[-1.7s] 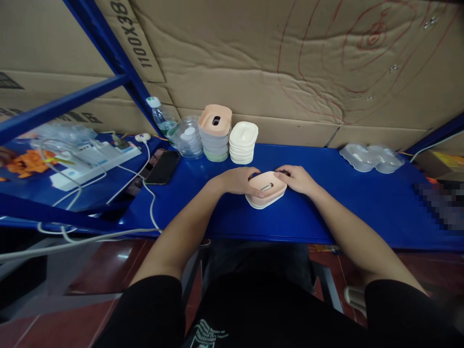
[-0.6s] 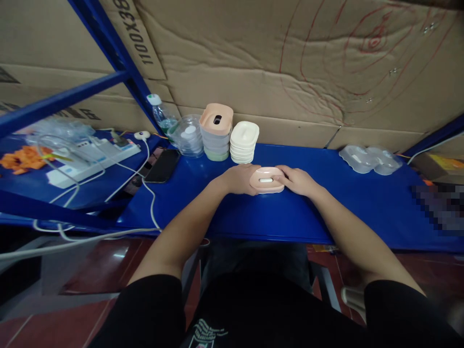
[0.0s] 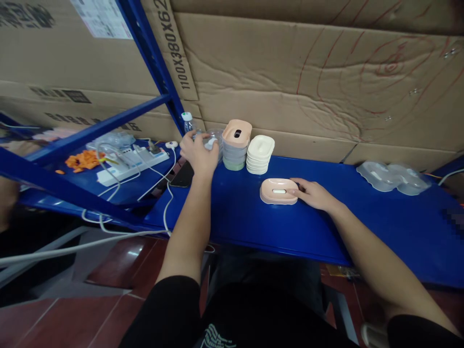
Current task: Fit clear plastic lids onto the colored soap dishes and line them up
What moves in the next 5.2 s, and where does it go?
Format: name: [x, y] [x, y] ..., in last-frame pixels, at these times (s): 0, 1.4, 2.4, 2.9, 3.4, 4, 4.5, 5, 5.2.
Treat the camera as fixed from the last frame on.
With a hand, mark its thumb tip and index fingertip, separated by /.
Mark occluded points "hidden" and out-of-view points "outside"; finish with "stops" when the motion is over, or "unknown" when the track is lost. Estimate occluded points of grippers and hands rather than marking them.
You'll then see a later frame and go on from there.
peach soap dish: [279, 190] [279, 191] [279, 194] [278, 193] [287, 185] [349, 168] [357, 175] stops
clear plastic lid: [210, 142] [196, 121] [286, 182] [281, 187] [289, 182] [353, 166] [359, 171] stops
cream soap dish base: [261, 147] [261, 147] [261, 147] [261, 147] [261, 147] [261, 147] [261, 148] [266, 144] [286, 166]
left hand: [218, 144]/[212, 141] [193, 131]/[199, 132] [275, 173]/[273, 176] [276, 183]/[269, 184] unknown
right hand: [290, 190]/[289, 181] [291, 190]/[289, 179] [287, 200]/[292, 173] [287, 206]/[286, 174] [294, 198]/[293, 172] [327, 178]/[334, 168] [301, 187]/[303, 176] [299, 190]/[300, 177] [303, 184]/[304, 171]

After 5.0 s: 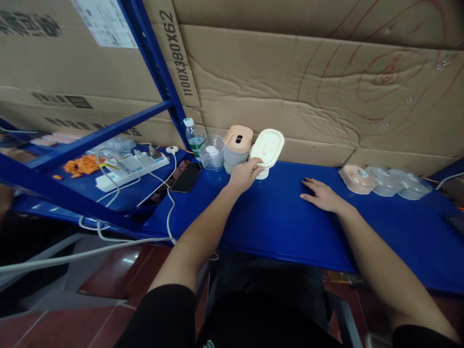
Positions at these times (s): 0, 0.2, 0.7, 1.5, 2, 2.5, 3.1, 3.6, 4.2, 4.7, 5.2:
cream soap dish base: [267, 149] [286, 171] [277, 189] [277, 192] [277, 192] [283, 200] [283, 200] hidden hidden hidden hidden
peach soap dish: [239, 138] [239, 138] [239, 138] [238, 135] [249, 127] [295, 171] [286, 186] [280, 195] [279, 195] stops
clear plastic lid: [212, 149] [212, 149] [212, 149] [212, 149] [212, 149] [212, 149] [212, 149] [212, 149] [212, 149] [238, 149] [277, 151]
left hand: [262, 169]/[262, 164] [272, 187]/[274, 182] [254, 169]/[258, 165] [238, 154]/[235, 151] [248, 157]/[241, 153] [279, 188]/[273, 180] [270, 178]/[271, 176] [267, 188]/[265, 194] [216, 158]/[210, 151] unknown
right hand: [300, 194]/[301, 181] [304, 188]/[305, 176] [302, 190]/[300, 178] [292, 200]/[286, 192] [292, 200]/[287, 191] [302, 184]/[310, 160] [298, 180]/[306, 193] [291, 190]/[295, 190] [292, 189]/[293, 188] [292, 194]/[295, 199] [300, 188]/[305, 166]

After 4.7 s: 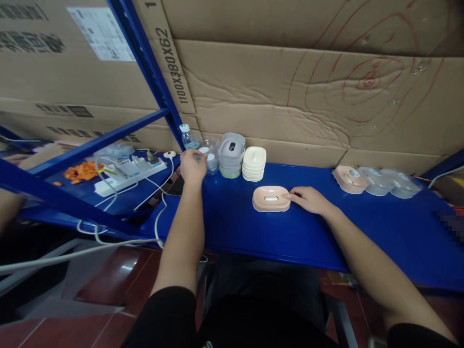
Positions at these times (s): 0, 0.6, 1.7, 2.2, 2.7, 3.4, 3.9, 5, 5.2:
peach soap dish: [271, 198] [271, 199] [271, 199] [273, 199] [273, 198] [323, 175] [329, 173] [332, 177] [332, 177]
clear plastic lid: [230, 153] [268, 154] [271, 190] [274, 194] [273, 192] [326, 172] [331, 169] stops
cream soap dish base: [254, 157] [254, 157] [254, 157] [254, 157] [254, 157] [254, 157] [254, 157] [278, 196] [274, 199]
right hand: [286, 195]/[289, 200] [292, 190]/[297, 168] [287, 187]/[294, 198] [289, 191]/[281, 186] [281, 207]/[274, 191] [319, 181]/[320, 172] [326, 179]/[329, 170] [297, 187]/[297, 174] [293, 194]/[289, 185]

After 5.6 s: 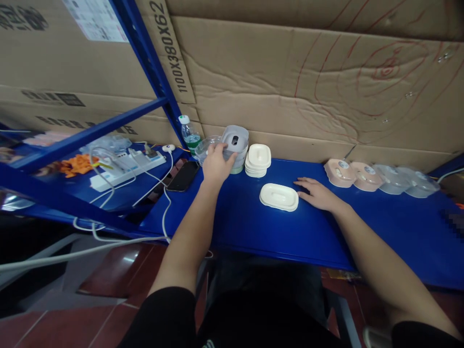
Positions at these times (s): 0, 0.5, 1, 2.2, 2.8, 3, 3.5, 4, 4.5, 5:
gray soap dish: [235, 139] [253, 133] [286, 182] [278, 193] [279, 194] [279, 194] [280, 195] [280, 195] [282, 194] [293, 189]
clear plastic lid: [206, 150] [206, 150] [206, 150] [206, 150] [211, 148] [210, 142] [280, 167] [281, 190] [282, 188] [294, 185]
left hand: [234, 156]/[227, 148] [238, 146]/[237, 153] [266, 163]/[268, 169] [244, 154]/[243, 153] [214, 155]/[214, 153] [211, 148]/[211, 147] [263, 164]/[260, 162] [276, 182]/[272, 181] [277, 193]/[272, 177] [278, 186]/[273, 190]
right hand: [297, 193]/[293, 183] [300, 183]/[298, 170] [296, 182]/[300, 190] [290, 193]/[302, 206] [290, 193]/[302, 204] [290, 194]/[302, 203] [298, 183]/[297, 182] [291, 185]/[299, 200] [291, 189]/[303, 206] [300, 180]/[305, 188]

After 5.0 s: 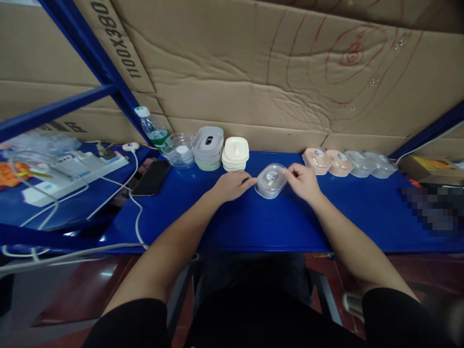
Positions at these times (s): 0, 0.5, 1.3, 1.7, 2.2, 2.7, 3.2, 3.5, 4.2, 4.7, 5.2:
gray soap dish: [271, 182] [288, 167] [295, 161] stops
clear plastic lid: [272, 177] [289, 163] [297, 158] stops
cream soap dish base: [236, 149] [236, 149] [236, 149] [237, 147] [260, 190] [255, 191] [254, 191] [250, 196] [250, 196] [250, 196] hidden
gray soap dish: [208, 140] [208, 140] [208, 140] [208, 140] [208, 140] [207, 139] [210, 133] [241, 134] [264, 181] [258, 184] [257, 189]
left hand: [257, 179]/[253, 184] [256, 187]/[254, 180] [247, 174]/[243, 165] [241, 167]/[237, 166] [257, 199]/[249, 191] [222, 156]/[218, 143] [212, 153]/[215, 149] [232, 158]/[233, 155] [251, 175]/[253, 169] [246, 172]/[243, 177] [247, 174]/[241, 182]
right hand: [278, 171]/[284, 179] [293, 176]/[289, 165] [288, 173]/[294, 162] [275, 181]/[276, 170] [277, 184]/[270, 178] [273, 188]/[269, 181] [273, 188]/[269, 181] [275, 181]/[276, 160] [276, 173]/[285, 183] [269, 178]/[281, 192] [267, 181]/[280, 193]

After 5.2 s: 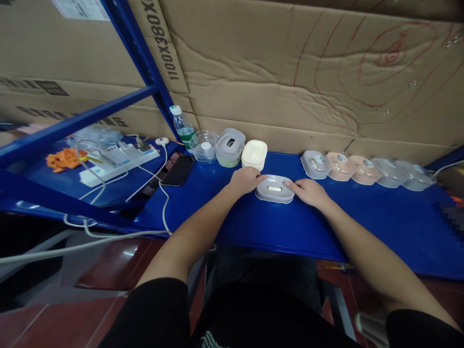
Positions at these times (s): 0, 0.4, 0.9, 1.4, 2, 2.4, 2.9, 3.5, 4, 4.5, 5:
gray soap dish: [275, 189] [275, 188] [275, 188] [274, 189] [274, 189] [274, 189] [275, 189] [275, 188] [277, 177] [291, 167] [294, 163]
clear plastic lid: [205, 145] [206, 144] [204, 142] [236, 154] [282, 172] [278, 176] [276, 184] [276, 184] [278, 172] [292, 163] [295, 159]
left hand: [266, 174]/[259, 181] [206, 145]/[203, 139] [208, 148]/[200, 148] unknown
right hand: [285, 182]/[297, 195] [287, 184]/[297, 194] [287, 185]/[296, 192] [289, 181]/[295, 177] [286, 190]/[297, 156] [285, 193]/[291, 167] [285, 199]/[285, 180] [285, 199]/[285, 171] [294, 178]/[299, 156] [292, 180]/[289, 169] [287, 186]/[284, 173]

